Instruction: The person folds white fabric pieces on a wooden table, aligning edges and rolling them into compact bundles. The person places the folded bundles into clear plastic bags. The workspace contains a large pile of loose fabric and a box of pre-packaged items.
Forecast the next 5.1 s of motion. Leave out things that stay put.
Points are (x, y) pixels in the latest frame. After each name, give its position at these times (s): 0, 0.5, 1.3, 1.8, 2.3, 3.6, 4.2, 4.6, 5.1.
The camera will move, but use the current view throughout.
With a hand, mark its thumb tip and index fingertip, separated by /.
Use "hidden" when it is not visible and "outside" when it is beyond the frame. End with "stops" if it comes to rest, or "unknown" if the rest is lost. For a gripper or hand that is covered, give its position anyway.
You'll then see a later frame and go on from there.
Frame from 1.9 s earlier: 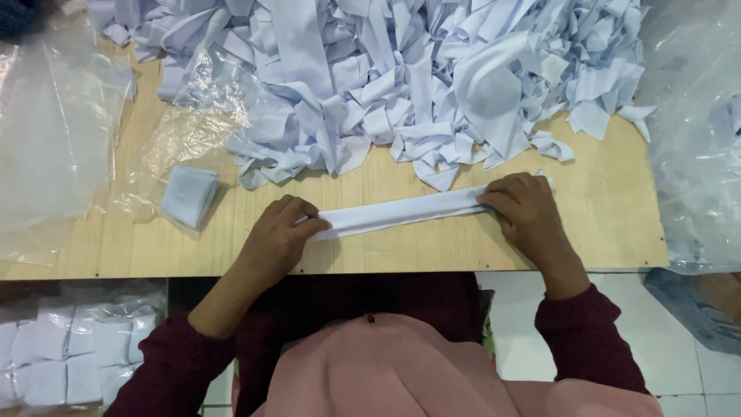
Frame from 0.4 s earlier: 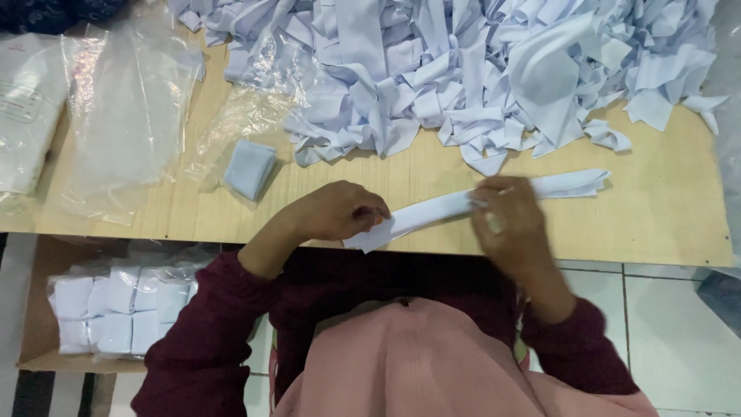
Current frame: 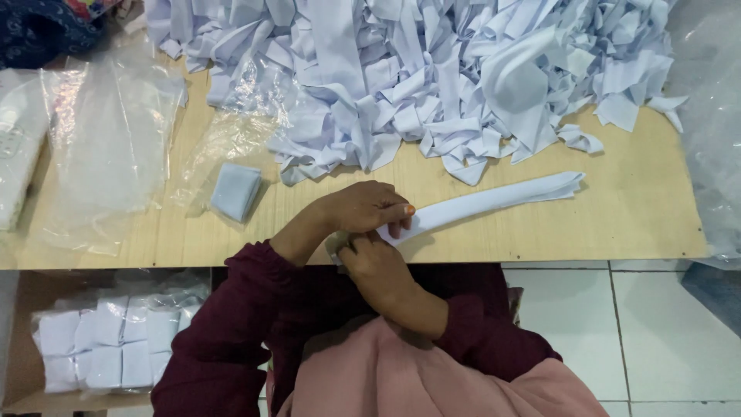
layered white fabric strips: (469, 205) (483, 198) (480, 196) (486, 201) (493, 196) (474, 200) (488, 196) (493, 192) (496, 192)
left hand: (414, 207)/(406, 233) (413, 219)/(405, 217) (391, 224)/(376, 222) (429, 207)/(416, 217) (426, 212)/(415, 211) (379, 222)/(381, 211) (417, 195)/(417, 207) (425, 206)/(421, 197) (424, 209)/(423, 200)
right hand: (345, 253)/(351, 259) (428, 214)/(431, 207) (413, 225)/(420, 225) (399, 236)/(402, 237) (455, 214)/(458, 219) (392, 237)/(395, 233) (415, 222)/(425, 222) (458, 207)/(459, 203) (437, 218)/(439, 211)

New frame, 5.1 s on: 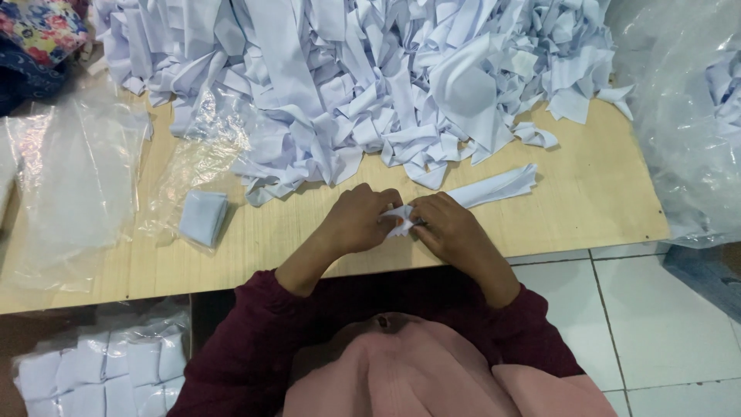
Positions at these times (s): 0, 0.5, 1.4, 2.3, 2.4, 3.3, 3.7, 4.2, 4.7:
layered white fabric strips: (463, 196) (460, 198) (460, 203) (405, 215) (404, 212) (393, 227) stops
left hand: (396, 219)/(395, 210) (394, 239)/(390, 210) (421, 183)/(423, 201) (351, 232)/(346, 229) (350, 233)/(346, 227) (349, 231)/(353, 223) (356, 229)/(347, 212) (340, 233)/(355, 215) (380, 233)/(387, 217)
right hand: (411, 226)/(411, 220) (413, 224)/(411, 214) (416, 221)/(425, 214) (363, 245)/(362, 228) (362, 245)/(362, 228) (400, 242)/(383, 232) (398, 248)/(377, 232) (400, 250)/(380, 231) (408, 248)/(398, 247)

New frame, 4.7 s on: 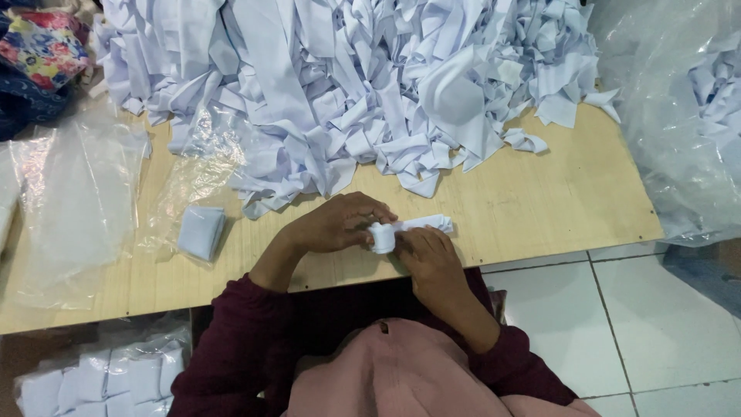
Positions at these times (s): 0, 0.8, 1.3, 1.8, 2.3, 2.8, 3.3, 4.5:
layered white fabric strips: (394, 233) (415, 224) (410, 228) (411, 228) (410, 228) (366, 112) (369, 117) (361, 101)
left hand: (379, 240)/(385, 224) (406, 229)/(399, 218) (401, 228)/(398, 219) (404, 234)/(389, 221) (385, 214)/(394, 224) (353, 120)/(351, 110) (360, 137)/(355, 116) (350, 108)/(346, 101)
right hand: (407, 254)/(398, 254) (458, 232)/(442, 227) (440, 230)/(429, 233) (425, 246)/(422, 229) (403, 240)/(426, 223) (361, 101)/(372, 123) (367, 95)/(380, 119) (365, 114)/(358, 108)

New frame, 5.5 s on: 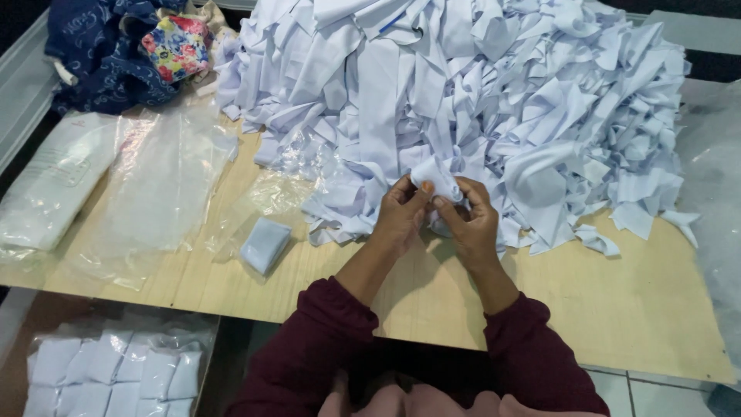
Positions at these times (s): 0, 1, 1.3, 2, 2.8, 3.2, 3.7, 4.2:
layered white fabric strips: (437, 182) (439, 200) (425, 200) (431, 273) (422, 299) (425, 294) (423, 295) (431, 292)
left hand: (437, 181)/(435, 176) (437, 208)/(431, 184) (404, 184)/(402, 165) (354, 239)/(340, 211) (320, 306)/(319, 284) (324, 288)/(298, 264) (299, 269)/(298, 259) (312, 251)/(303, 254)
right hand: (437, 199)/(447, 182) (444, 212)/(455, 181) (454, 216)/(468, 216) (517, 273)/(518, 258) (528, 295)/(530, 282) (540, 290)/(555, 280) (537, 315)/(540, 313) (544, 313)/(550, 315)

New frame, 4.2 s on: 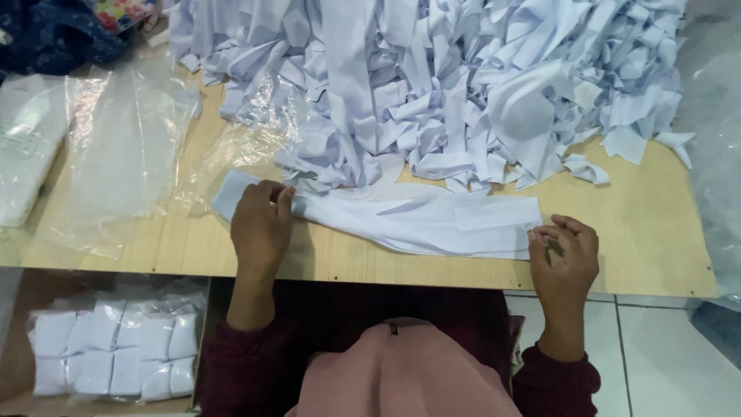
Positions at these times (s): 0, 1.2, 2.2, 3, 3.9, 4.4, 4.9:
layered white fabric strips: (417, 220) (425, 223) (434, 222) (470, 226) (488, 224) (486, 224) (475, 226)
left hand: (291, 189)/(283, 194) (288, 234)/(282, 230) (338, 220)/(336, 203) (328, 208)/(324, 194) (341, 216)/(325, 219) (324, 213)/(314, 215) (318, 214)/(304, 217)
right hand: (533, 231)/(539, 233) (542, 246)/(553, 250) (502, 228)/(516, 230) (640, 233)/(659, 226) (675, 235)/(681, 226) (661, 233)/(670, 225) (659, 235)/(668, 227)

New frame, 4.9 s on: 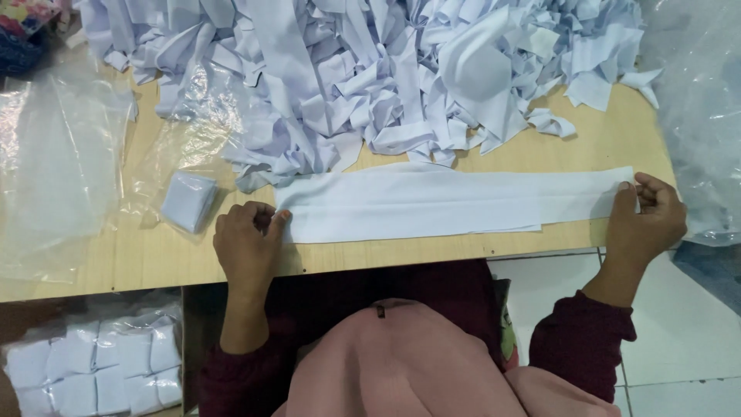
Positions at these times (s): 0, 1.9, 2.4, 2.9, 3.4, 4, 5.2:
layered white fabric strips: (446, 203) (295, 207) (294, 204) (365, 195) (425, 166) (472, 197) (447, 202)
right hand: (630, 187)/(638, 178) (307, 203)/(313, 201) (312, 194)/(310, 197) (664, 170)/(663, 174) (734, 188)/(731, 183) (608, 201)/(611, 193) (643, 204)/(651, 206)

